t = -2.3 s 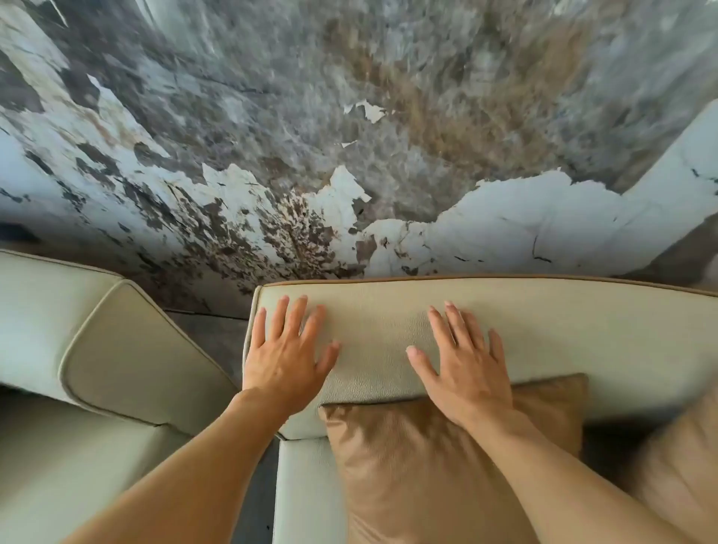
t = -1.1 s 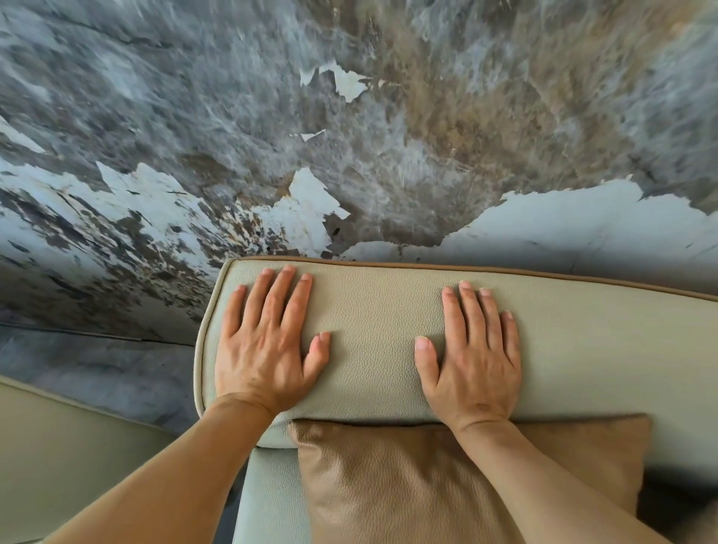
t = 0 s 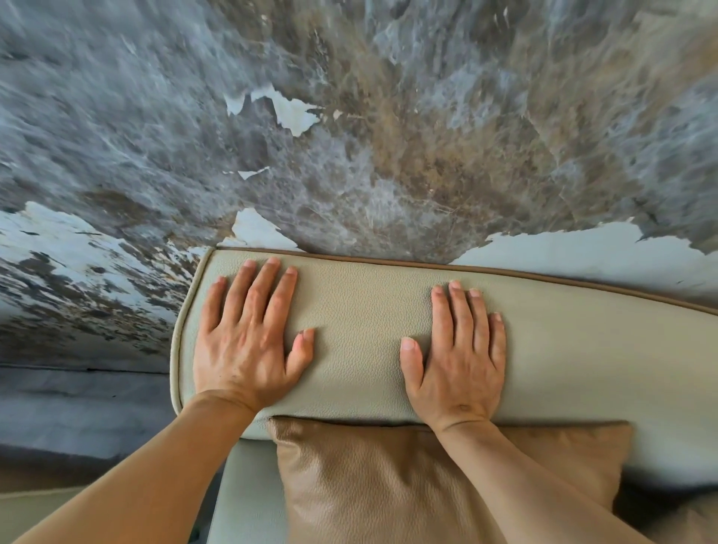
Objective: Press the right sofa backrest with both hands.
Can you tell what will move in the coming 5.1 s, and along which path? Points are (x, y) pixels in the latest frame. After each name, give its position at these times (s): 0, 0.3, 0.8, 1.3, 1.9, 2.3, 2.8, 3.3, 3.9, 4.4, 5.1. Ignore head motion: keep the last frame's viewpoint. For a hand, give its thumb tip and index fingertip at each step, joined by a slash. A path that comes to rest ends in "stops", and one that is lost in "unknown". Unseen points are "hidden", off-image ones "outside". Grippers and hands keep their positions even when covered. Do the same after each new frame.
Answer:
cream curved chaise sofa: (527, 376) (530, 369) (657, 533) (657, 533) (605, 473) (594, 459) (592, 460) (594, 460) (499, 490) stops
left hand: (307, 322)/(282, 270) (307, 322)/(284, 271) (332, 389)/(312, 304) outside outside outside outside outside outside outside unknown
right hand: (413, 328)/(446, 288) (410, 333)/(441, 291) (572, 501)/(627, 408) outside outside outside outside outside outside outside unknown

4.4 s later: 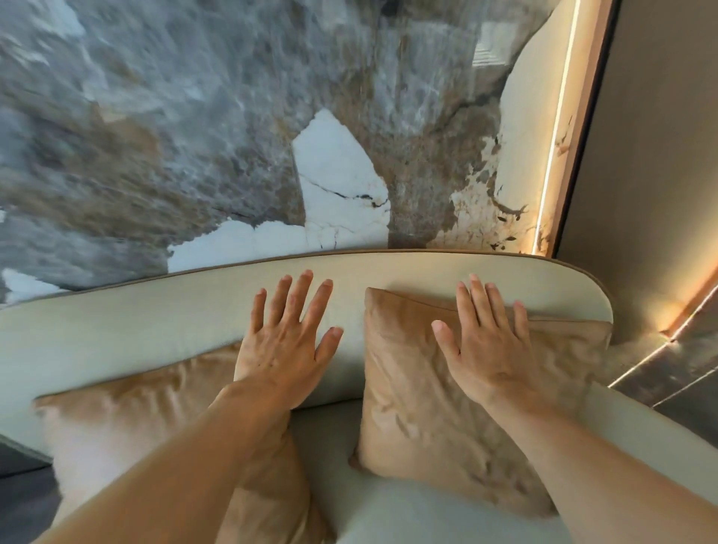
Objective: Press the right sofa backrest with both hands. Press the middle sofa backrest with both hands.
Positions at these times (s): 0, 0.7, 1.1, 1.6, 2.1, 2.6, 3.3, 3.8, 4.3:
left hand: (331, 327)/(319, 275) outside unknown
right hand: (442, 317)/(462, 278) (31, 413)/(187, 257) unknown

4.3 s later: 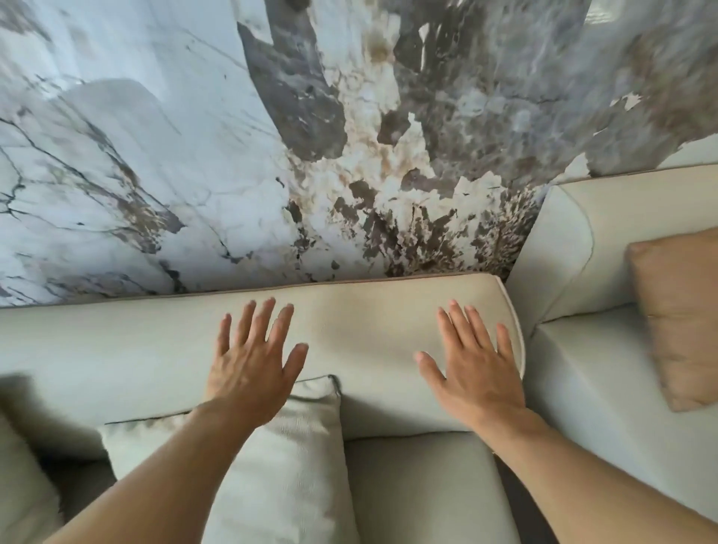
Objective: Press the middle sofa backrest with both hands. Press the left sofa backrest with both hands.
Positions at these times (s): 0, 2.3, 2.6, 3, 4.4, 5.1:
cream sofa with curved armrest: (241, 460) (346, 336) (346, 331) (345, 337) (170, 501) (170, 501)
left hand: (300, 338)/(284, 296) (315, 270)/(303, 244) (319, 258)/(306, 233) (319, 256)/(303, 234) (125, 242)/(106, 192) unknown
right hand: (424, 349)/(441, 300) (387, 250)/(393, 223) (386, 241)/(391, 216) (383, 238)/(389, 215) (375, 221)/(400, 155) unknown

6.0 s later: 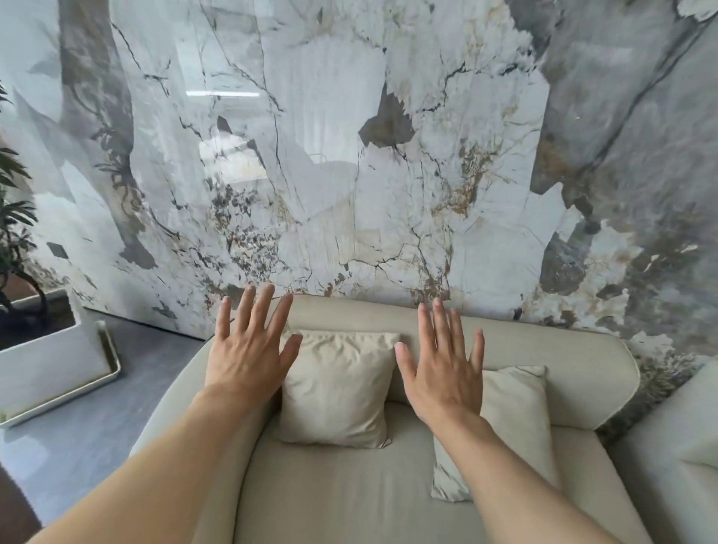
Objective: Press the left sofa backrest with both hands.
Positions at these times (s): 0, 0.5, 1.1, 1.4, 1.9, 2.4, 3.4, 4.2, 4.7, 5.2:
cream sofa with curved armrest: (409, 460) (409, 460) (409, 460) (409, 460) (424, 413) (418, 418) (417, 395) (414, 382) (363, 432) (363, 432)
left hand: (298, 334)/(283, 294) (291, 301)/(281, 267) (290, 297)/(286, 282) (301, 309)/(301, 293) (305, 318)/(302, 303) (308, 315)/(305, 299) (316, 298)/(315, 283) (316, 295)/(316, 282) (289, 283)/(294, 270) (234, 243)/(241, 227)
right hand: (403, 340)/(427, 301) (366, 305)/(391, 276) (334, 298)/(353, 279) (331, 315)/(347, 299) (337, 325)/(352, 310) (341, 326)/(356, 310) (347, 308)/(361, 296) (345, 305)/(360, 292) (320, 291)/(337, 275) (291, 253)/(313, 231)

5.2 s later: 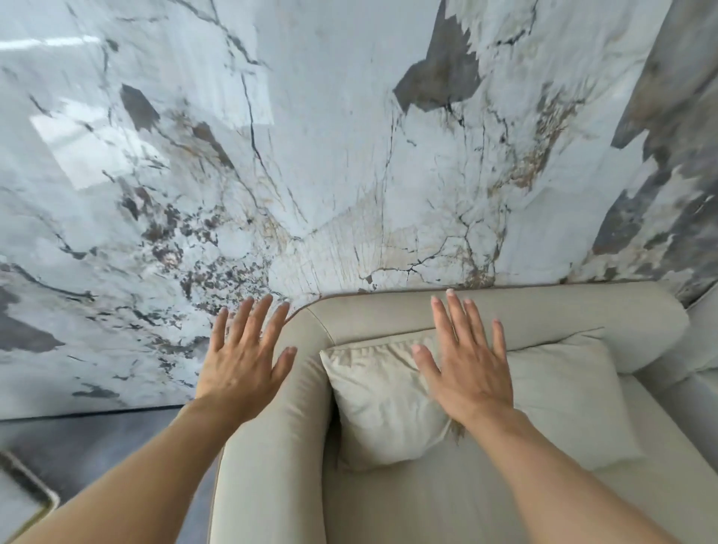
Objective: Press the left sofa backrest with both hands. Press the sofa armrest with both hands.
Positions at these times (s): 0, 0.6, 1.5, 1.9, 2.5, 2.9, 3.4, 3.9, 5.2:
cream sofa with curved armrest: (460, 466) (460, 466) (460, 466) (460, 466) (460, 466) (460, 466) (440, 476) (441, 479) (523, 463)
left hand: (292, 344)/(279, 301) (288, 346)/(276, 289) (268, 316)/(288, 278) (274, 278)/(303, 253) (254, 273)/(288, 262) (249, 365)/(283, 359) (263, 413)/(293, 402) (271, 415)/(300, 402) (371, 404)/(394, 392)
right hand: (421, 340)/(445, 292) (422, 355)/(454, 294) (351, 363)/(412, 334) (321, 331)/(384, 317) (232, 316)/(274, 322) (233, 429)/(272, 449) (254, 460)/(285, 480) (262, 465)/(294, 486) (375, 455)/(408, 472)

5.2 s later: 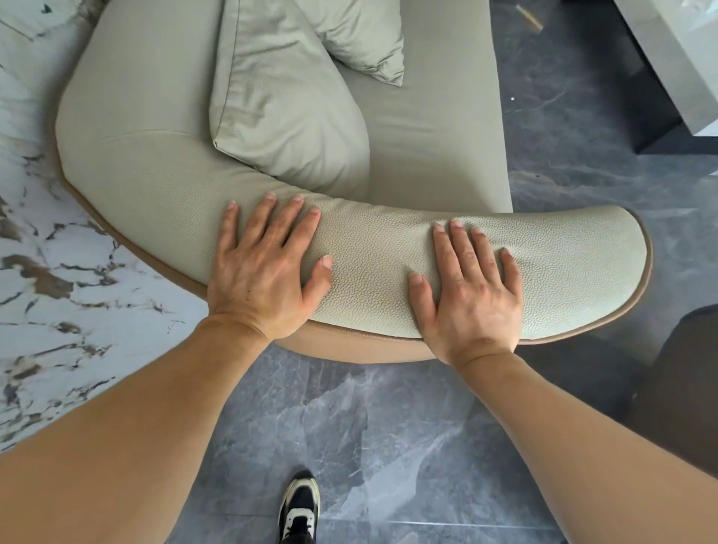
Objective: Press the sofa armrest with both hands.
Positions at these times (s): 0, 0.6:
cream sofa with curved armrest: (376, 140) (378, 125)
left hand: (321, 257)/(306, 210) (324, 237)/(309, 193)
right hand: (417, 271)/(444, 227) (418, 249)/(444, 211)

